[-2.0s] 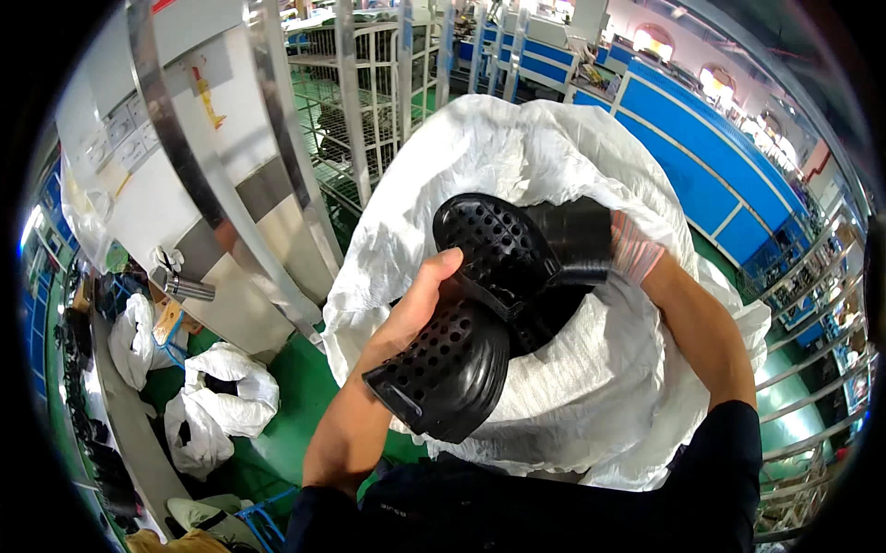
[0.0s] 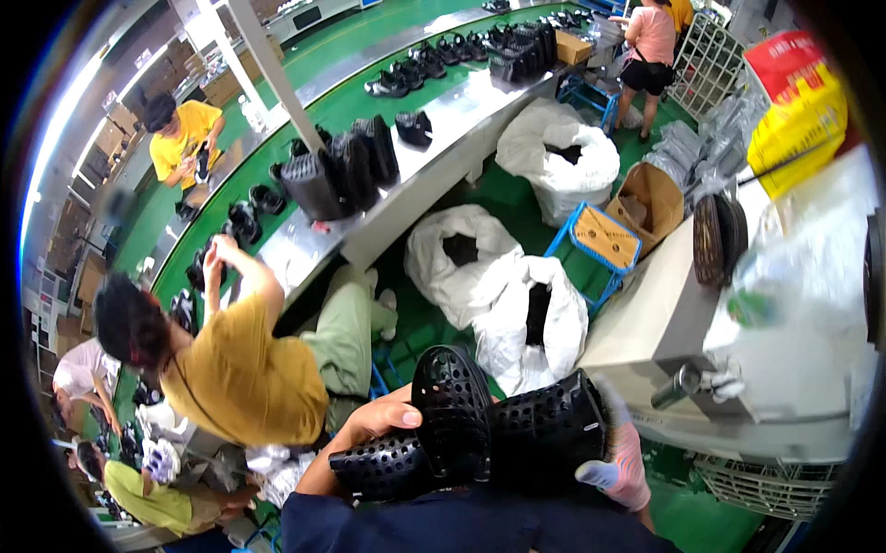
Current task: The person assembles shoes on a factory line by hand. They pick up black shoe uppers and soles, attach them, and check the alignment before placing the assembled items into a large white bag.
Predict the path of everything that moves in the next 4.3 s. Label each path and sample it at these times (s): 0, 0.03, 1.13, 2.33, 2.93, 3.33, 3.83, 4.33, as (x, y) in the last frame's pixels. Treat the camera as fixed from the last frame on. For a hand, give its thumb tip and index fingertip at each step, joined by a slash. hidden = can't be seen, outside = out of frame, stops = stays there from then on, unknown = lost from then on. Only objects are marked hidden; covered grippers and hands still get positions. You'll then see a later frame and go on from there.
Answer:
stack of black perforated shoe inserts: (551, 426) (551, 411) (535, 75) (478, 96) (480, 90) (473, 73) (453, 71) (382, 111)
stack of black perforated shoe inserts: (451, 412) (451, 393) (475, 99) (467, 96) (477, 108) (472, 102) (465, 111) (470, 114)
stack of black perforated shoe inserts: (379, 465) (376, 443) (476, 106) (484, 108) (505, 115) (497, 110) (501, 113) (499, 121)
left hand: (419, 418)/(475, 395) (416, 395)/(473, 377) (469, 95)/(469, 107) (464, 104)/(476, 107) (473, 119)/(484, 117) (471, 115)/(478, 110) (472, 119)/(476, 117) (478, 120)/(479, 122)
right hand: (576, 476)/(587, 388) (580, 456)/(579, 371) (543, 70)/(540, 66) (461, 82)/(466, 94) (469, 77)/(463, 97) (464, 60)/(452, 81) (435, 58)/(431, 78) (367, 107)/(365, 118)

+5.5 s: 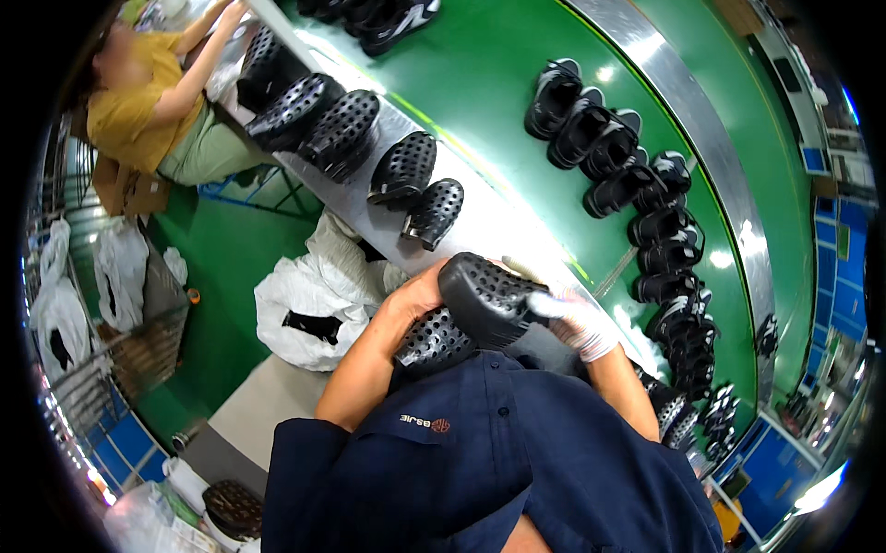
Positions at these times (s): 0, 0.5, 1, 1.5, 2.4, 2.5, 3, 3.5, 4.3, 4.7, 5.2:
stack of black perforated shoe inserts: (403, 169) (403, 169) (403, 180) (381, 185) (395, 167) stops
stack of black perforated shoe inserts: (487, 299) (494, 179) (415, 165) (391, 170) (400, 161) stops
stack of black perforated shoe inserts: (433, 340) (361, 287) (361, 287) (361, 287) (432, 316) (478, 305) (564, 397) (615, 391) (627, 389) stops
black and grey sneaker: (660, 224) (660, 224) (660, 224) (660, 224) (660, 224) (660, 224) (660, 224) (660, 224) (660, 224) (671, 197) (674, 216)
black and grey sneaker: (671, 253) (671, 253) (671, 253) (671, 253) (671, 253) (671, 253) (671, 253) (671, 253) (671, 253) (676, 234) (686, 243)
left hand: (479, 285)/(494, 273) (393, 243)/(353, 204) (407, 214)/(369, 170) (383, 220)/(350, 178) (379, 225)/(393, 233) (445, 213)/(452, 225) (576, 385)/(594, 368) (622, 380)/(640, 370) (576, 220)/(604, 201) (612, 246)/(646, 228) (650, 274)/(658, 264)
right hand: (531, 293)/(503, 258) (526, 168)/(512, 177) (405, 188)/(429, 154) (391, 205)/(410, 161) (439, 388)/(477, 271) (457, 379)/(512, 283) (538, 412)/(591, 407) (592, 398)/(617, 411) (632, 369)/(656, 371) (657, 309)/(678, 315) (683, 322)/(684, 329)

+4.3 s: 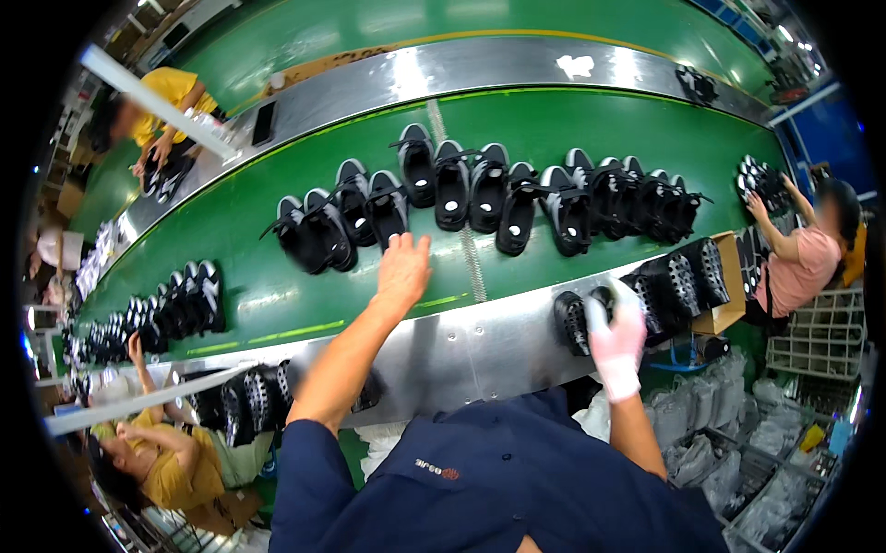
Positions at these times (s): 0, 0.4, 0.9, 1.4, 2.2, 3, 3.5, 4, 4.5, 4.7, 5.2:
black perforated shoe insert: hidden hidden hidden hidden hidden hidden hidden hidden (620, 312) (625, 314) (537, 386)
black and grey sneaker: (296, 234) (296, 234) (296, 234) (296, 234) (296, 234) (375, 229) (425, 342) (433, 330) stops
black and grey sneaker: (330, 229) (330, 229) (330, 229) (330, 229) (330, 229) (414, 211) (465, 333) (484, 335) (493, 329) (494, 331) (491, 338)
black and grey sneaker: (354, 202) (354, 202) (354, 202) (354, 202) (354, 202) (418, 152) (393, 170) stops
black and grey sneaker: (388, 209) (388, 209) (388, 209) (382, 209) (439, 164) stops
black and grey sneaker: (417, 165) (417, 165) (417, 165) (411, 155) (489, 144) (467, 155) stops
black and grey sneaker: (451, 184) (456, 168) (493, 156) (496, 148) stops
black and grey sneaker: (487, 187) (493, 180) (526, 156) (532, 149) stops
black and grey sneaker: (518, 207) (518, 207) (566, 189) (562, 178) stops
black and grey sneaker: (563, 210) (567, 208) (597, 183) (589, 162) stops
left hand: (432, 272)/(428, 238) (480, 245)/(482, 201) (538, 212)/(536, 196) (393, 265)/(383, 252) (410, 226)/(400, 214) (441, 251)/(429, 243) (484, 387)/(474, 371) (482, 368)/(472, 336) (495, 330)/(479, 321) (497, 333)/(479, 322) (528, 369)/(531, 351)
right hand: (589, 307)/(613, 280) (575, 225)/(597, 201) (616, 191)/(625, 193) (430, 206)/(425, 171) (495, 182)/(499, 159) (437, 191)/(445, 174) (457, 230)/(461, 210) (573, 355)/(577, 357) (611, 344)/(640, 331) (621, 344)/(643, 333) (548, 405)/(561, 394)

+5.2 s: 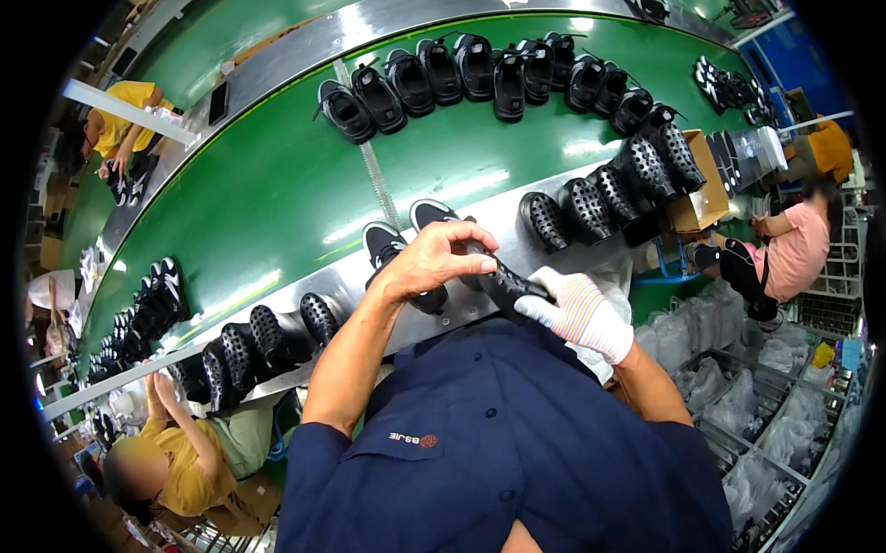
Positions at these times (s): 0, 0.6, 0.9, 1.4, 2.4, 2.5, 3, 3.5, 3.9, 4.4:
black perforated shoe insert: (507, 282) (481, 248) (487, 250) hidden hidden hidden hidden hidden hidden hidden
black perforated shoe insert: hidden hidden hidden hidden (401, 319) (425, 334) (452, 305) (435, 269) (423, 265) hidden
black and grey sneaker: (397, 263) (397, 263) (397, 263) (402, 264) (390, 248) (390, 248) (409, 243) (417, 237) (409, 245) (411, 246)
black and grey sneaker: (446, 235) (464, 220) (465, 222) (460, 232) stops
left hand: (491, 262)/(493, 246) (465, 229)/(467, 219) (476, 248)/(449, 200) (430, 286)/(398, 275) (399, 306)/(365, 286) (412, 288)/(399, 273) (426, 268)/(419, 266) (425, 246)/(425, 238) (416, 248)/(416, 241) (408, 273)/(397, 239)
right hand: (522, 301)/(536, 291) (482, 251)/(494, 245) (489, 241)/(500, 226) (484, 242)/(489, 230) (413, 320)/(405, 315) (425, 328)/(421, 325) (460, 315)/(486, 306) (434, 271)/(446, 268) (428, 271)/(432, 266) (426, 271)/(442, 256)

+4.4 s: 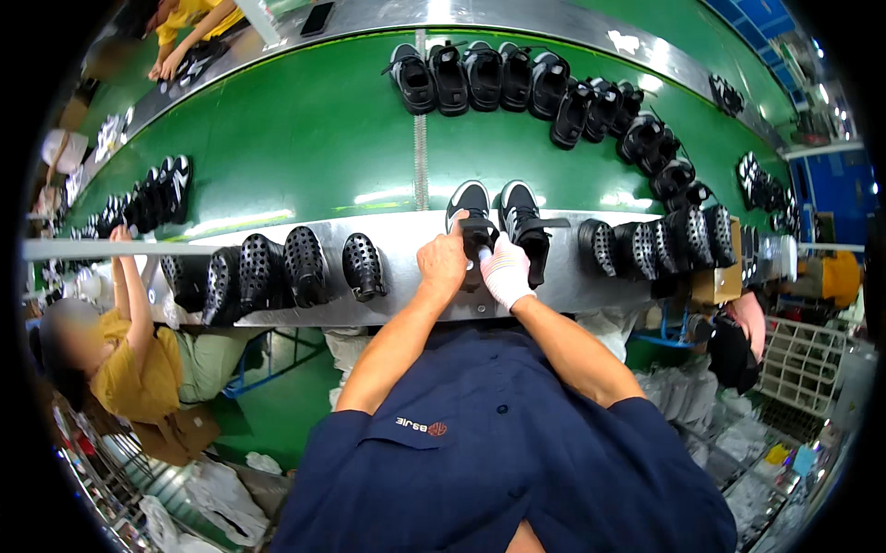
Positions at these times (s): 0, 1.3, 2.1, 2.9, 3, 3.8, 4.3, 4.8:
black and grey sneaker: (472, 228) (459, 250) (452, 279) (451, 302) (452, 302) (436, 275) (414, 248) (414, 248)
black and grey sneaker: (523, 229) (523, 229) (523, 229) (523, 229) (523, 229) (518, 238) (514, 244) (508, 242)
left hand: (459, 252)/(459, 216) (452, 286)/(444, 287) (428, 316)/(410, 283) (416, 323)/(421, 280) (416, 324)/(422, 281) (416, 320)/(397, 296) (497, 274)/(494, 261) (487, 272)/(487, 255)
right hand: (477, 257)/(494, 248) (463, 255)/(457, 251) (482, 285)/(475, 279) (455, 300)/(451, 293) (455, 302)/(453, 296) (519, 267)/(525, 269) (519, 268)/(530, 254) (517, 268)/(508, 242)

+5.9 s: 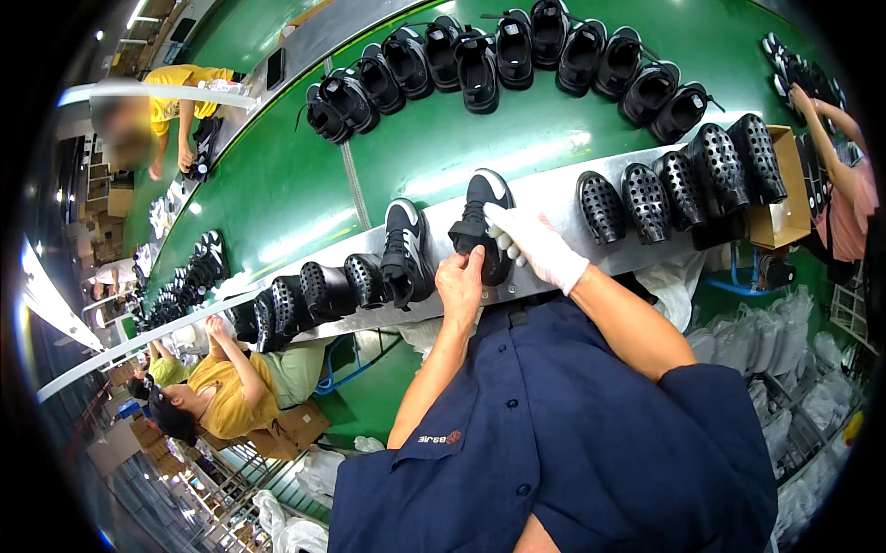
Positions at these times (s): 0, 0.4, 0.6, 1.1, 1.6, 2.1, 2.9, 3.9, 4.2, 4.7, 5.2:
black and grey sneaker: (406, 252) (406, 252) (406, 252) (406, 252) (402, 250) (410, 252) (264, 214) (257, 226) stops
black and grey sneaker: (483, 224) (481, 227) (482, 225) (483, 224) (484, 227) (448, 226) (291, 207) (280, 209) stops
black and grey sneaker: (327, 113) (327, 113) (327, 113) (327, 113) (327, 113) (327, 113) (327, 113) (319, 105) (359, 109) (427, 218) (434, 229)
black and grey sneaker: (350, 100) (350, 100) (350, 100) (350, 100) (350, 100) (350, 100) (350, 100) (335, 91) (371, 83) (458, 208) (481, 226)
black and grey sneaker: (478, 72) (478, 72) (478, 72) (478, 72) (478, 72) (478, 72) (478, 72) (507, 41) (508, 17) (519, 27) (519, 27)
black and grey sneaker: (514, 50) (514, 50) (514, 50) (514, 50) (514, 50) (514, 50) (514, 50) (538, 20) outside (553, 12) (553, 12)
black and grey sneaker: (548, 33) (548, 33) (548, 33) (548, 33) (548, 33) (548, 33) (548, 33) (563, 3) outside (582, 2) (582, 2)
left hand: (480, 248)/(471, 264) (474, 248)/(473, 264) (471, 248)/(475, 263) (474, 247)/(478, 260) (417, 312)/(418, 292) (479, 272)/(464, 260) (290, 239)/(281, 230) (376, 135)/(372, 126) (419, 118)/(407, 114) (484, 279)/(463, 251) (486, 216)/(480, 207)
right hand: (488, 218)/(494, 233) (493, 234)/(497, 240) (500, 241)/(503, 247) (493, 252)/(496, 257) (496, 252)/(505, 232) (575, 118)/(587, 99) (603, 54)/(609, 50) (525, 75)/(542, 66) (532, 38)/(541, 20) (503, 241)/(515, 215) (652, 238)/(674, 225)

